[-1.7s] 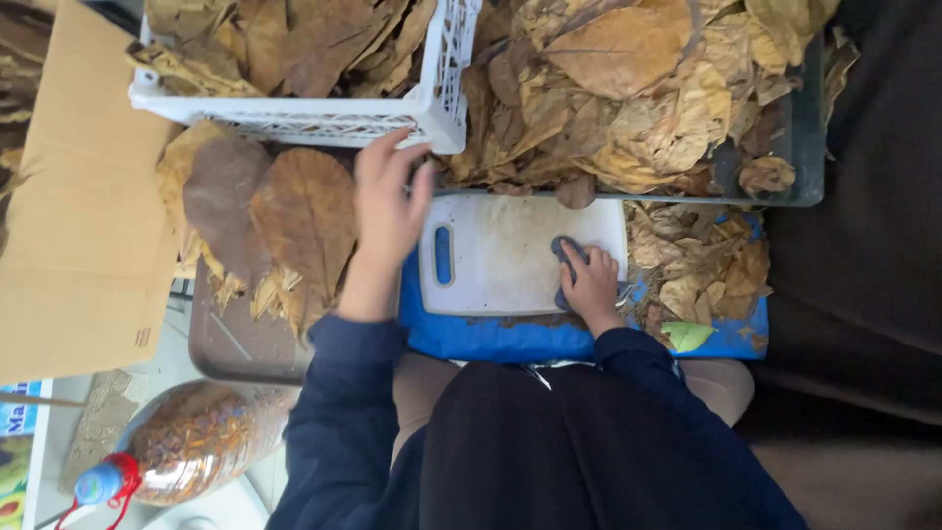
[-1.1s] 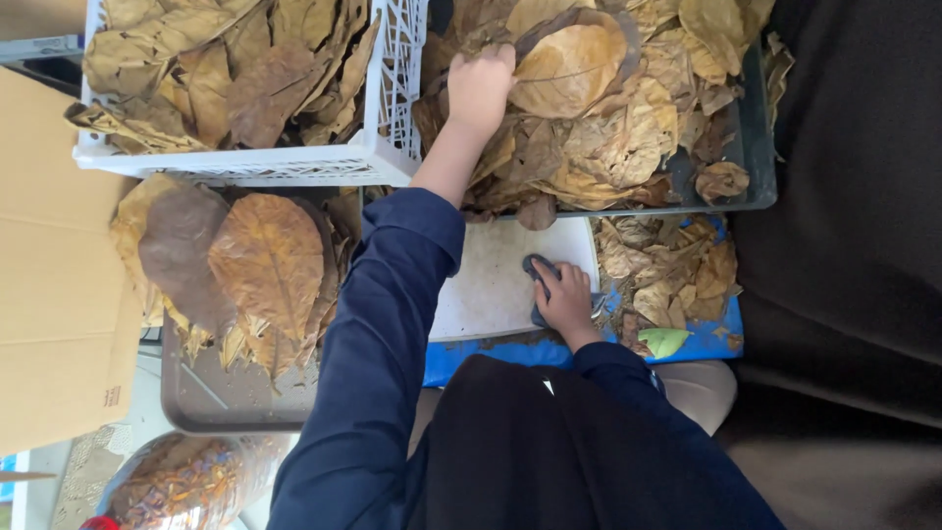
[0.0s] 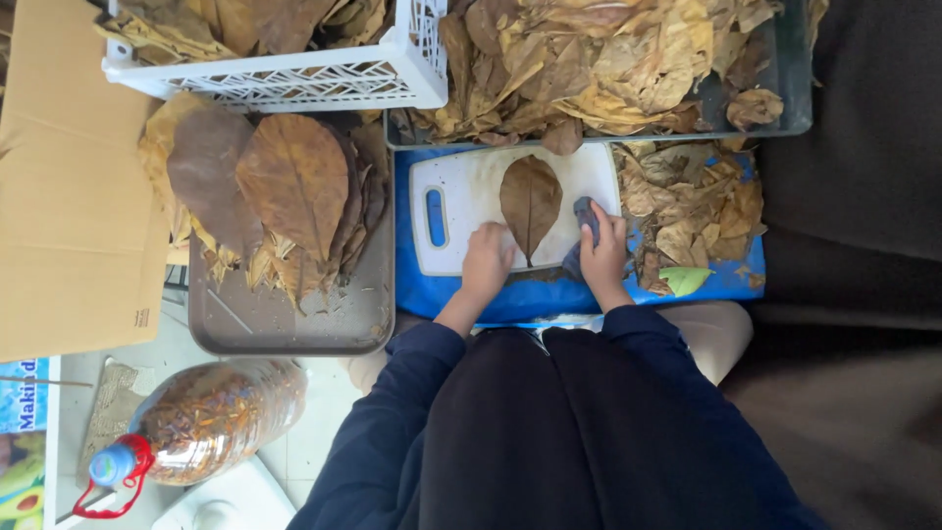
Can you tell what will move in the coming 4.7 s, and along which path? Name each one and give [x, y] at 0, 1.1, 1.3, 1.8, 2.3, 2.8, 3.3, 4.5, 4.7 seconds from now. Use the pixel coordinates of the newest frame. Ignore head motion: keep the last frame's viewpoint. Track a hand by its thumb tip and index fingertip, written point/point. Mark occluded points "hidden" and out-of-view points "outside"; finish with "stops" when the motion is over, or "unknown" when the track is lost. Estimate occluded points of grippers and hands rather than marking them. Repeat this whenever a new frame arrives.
blue-grey wiping cloth: [584, 215] [533, 159] [518, 194] [515, 171] [519, 160] [509, 169] [518, 204] [509, 188] [508, 167]
left hand: [516, 252]/[508, 231] [534, 289]/[534, 253] [531, 304]/[534, 250] [528, 275]/[533, 253] stops
right hand: [582, 227]/[588, 203] [530, 150]/[541, 149] [519, 197]/[517, 182] [520, 171]/[516, 159] [524, 157]/[530, 154] [513, 172]/[511, 162] [522, 206]/[518, 193] [511, 190]/[507, 182] [513, 167]/[508, 152]

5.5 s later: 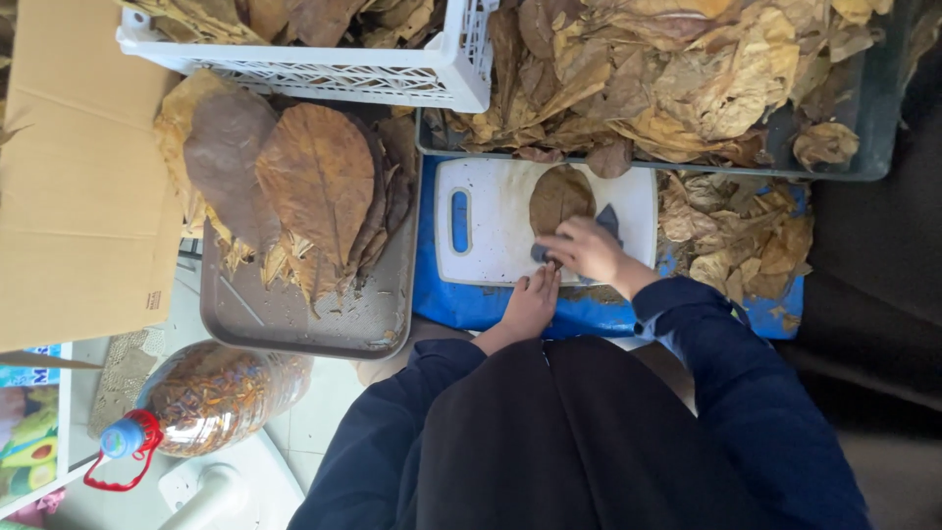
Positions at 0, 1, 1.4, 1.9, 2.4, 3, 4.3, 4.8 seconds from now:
blue-grey wiping cloth: [543, 252] [615, 229] [612, 228] [554, 252] [548, 228] [538, 249] [532, 241] [529, 246]
golden-brown oval leaf: [561, 206] [558, 212] [564, 222] [559, 216] [546, 218] [561, 212] [557, 207] [557, 204]
left hand: [549, 294]/[560, 269] [562, 254]/[561, 251] [535, 250]/[530, 246] [545, 297]/[539, 272] [557, 306]/[543, 276] [559, 315]/[547, 283] [556, 308]/[546, 280] [553, 299]/[546, 278]
right hand: [550, 249]/[536, 240] [611, 234]/[626, 221] [608, 232]/[622, 220] [552, 254]/[554, 243] [553, 229]/[553, 215] [542, 249]/[539, 239] [536, 241]/[533, 232] [532, 248]/[529, 234]

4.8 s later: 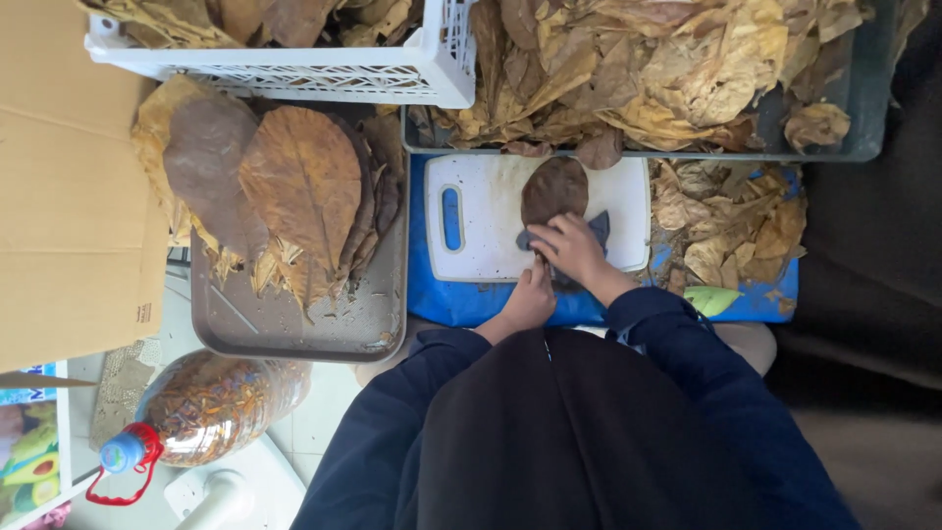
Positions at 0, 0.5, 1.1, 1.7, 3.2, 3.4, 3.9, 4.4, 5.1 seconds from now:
blue-grey wiping cloth: [528, 240] [535, 212] [582, 197] [599, 238] [563, 186] [561, 210] [553, 179] [544, 173] [562, 175]
golden-brown oval leaf: [555, 197] [549, 203] [555, 215] [559, 208] [554, 219] [553, 217] [555, 219] stops
left hand: [554, 293]/[546, 271] [560, 300]/[545, 273] [544, 278]/[551, 264] [554, 252]/[551, 246] [570, 323]/[571, 279] [566, 315]/[563, 278] [567, 317]/[564, 278] [567, 316]/[564, 277] [571, 303]/[571, 280]
right hand: [532, 242]/[528, 228] [538, 212]/[540, 198] [578, 196]/[587, 182] [594, 239]/[603, 224] [565, 183]/[569, 173] [566, 212]/[564, 197] [561, 177]/[557, 167] [552, 170]/[554, 164] [560, 175]/[571, 180]

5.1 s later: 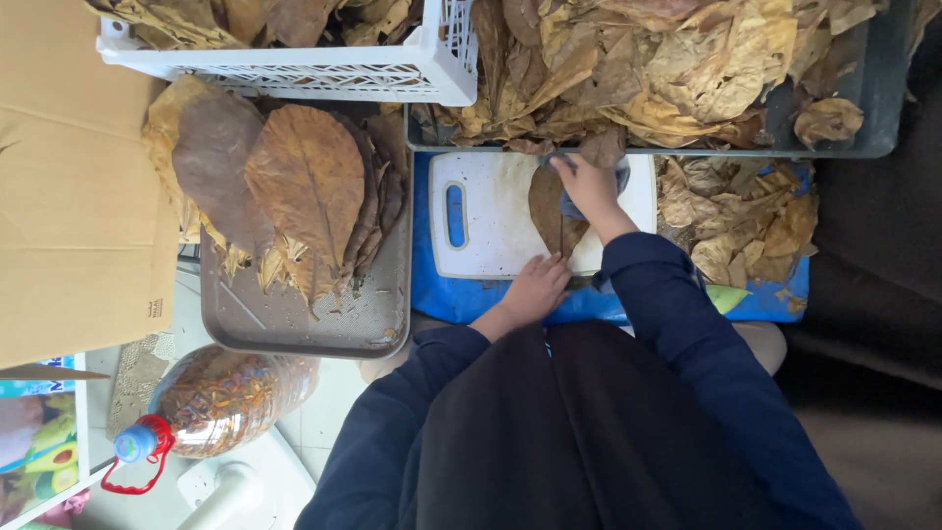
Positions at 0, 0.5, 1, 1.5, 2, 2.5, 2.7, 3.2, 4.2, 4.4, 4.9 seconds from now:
blue-grey wiping cloth: [556, 162] [598, 195] [601, 199] [605, 197] [615, 198] [614, 197] [611, 195] [606, 199] [619, 212] [576, 219] [558, 194]
golden-brown oval leaf: [556, 209] [560, 200] [304, 171] [230, 158] stops
glossy reddish-brown leaf: hidden hidden hidden hidden hidden outside [604, 23] stops
left hand: [569, 292]/[569, 268] [544, 208]/[532, 199] [263, 192]/[248, 187] [418, 102]/[408, 105] outside outside outside outside [563, 236]/[540, 200] [562, 279]/[555, 256] [546, 288]/[544, 279]
right hand: [554, 162]/[566, 166] [597, 204]/[613, 179] [598, 205]/[611, 184] [606, 207]/[618, 185] [616, 208]/[628, 185] [615, 207]/[626, 185] [612, 206]/[623, 184] [606, 205]/[617, 187] [617, 215]/[628, 194] [578, 228]/[579, 207] [559, 196]/[559, 183]

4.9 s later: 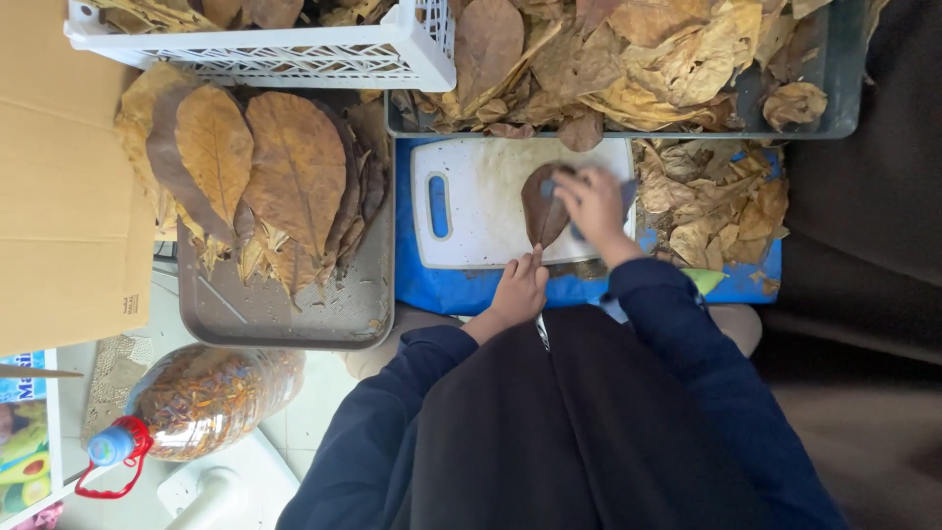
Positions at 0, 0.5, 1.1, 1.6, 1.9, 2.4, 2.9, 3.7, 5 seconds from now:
blue-grey wiping cloth: [552, 187] [555, 170] [547, 171] [557, 160] [601, 176] [597, 188] [597, 190] [543, 199] [534, 213]
small dark brown teardrop leaf: [545, 205] [543, 206] [543, 211] [550, 206] [556, 194] [543, 193] [519, 190] [547, 194] [541, 190]
left hand: [541, 281]/[539, 272] [543, 276]/[538, 275] [548, 272]/[540, 277] [551, 260]/[546, 263] [549, 244]/[544, 239] [503, 228]/[503, 226] [523, 258]/[517, 230] [541, 278]/[532, 241] [556, 277]/[531, 239]
right hand: [554, 190]/[553, 176] [554, 170]/[554, 156] [544, 172]/[547, 156] [552, 165]/[564, 152] [596, 182]/[620, 162] [592, 195]/[611, 174] [593, 198]/[608, 176] [546, 204]/[545, 190] [537, 216]/[535, 201]

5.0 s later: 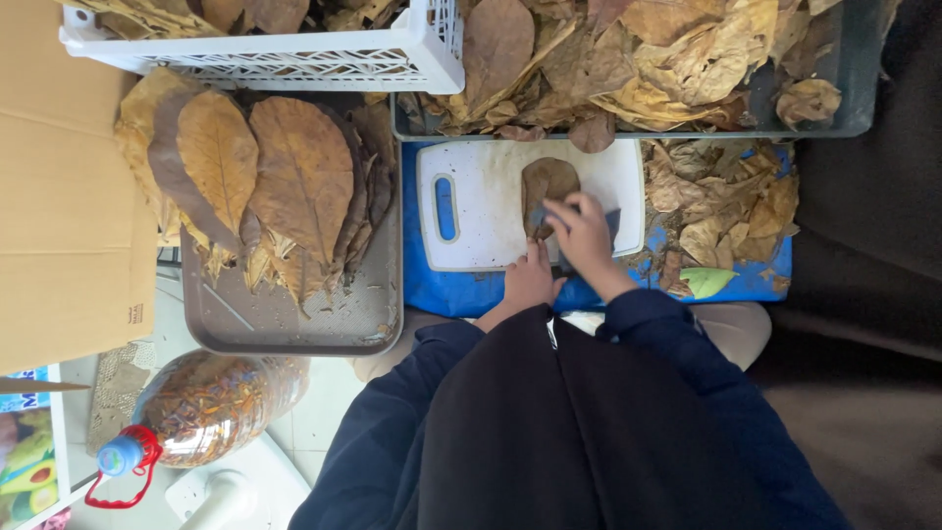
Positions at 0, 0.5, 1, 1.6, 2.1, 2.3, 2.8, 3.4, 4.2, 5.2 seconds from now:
blue-grey wiping cloth: [543, 215] [554, 185] [548, 162] [525, 159] [523, 172] [536, 169] [557, 160] [536, 160] [529, 218] [555, 160]
right hand: [546, 218]/[544, 203] [558, 188]/[559, 174] [552, 163]/[551, 152] [529, 159]/[527, 151] [526, 170]/[524, 162] [539, 167]/[534, 153] [562, 161]/[564, 149] [541, 161]/[542, 152] [533, 216]/[529, 205] [562, 158]/[565, 149]

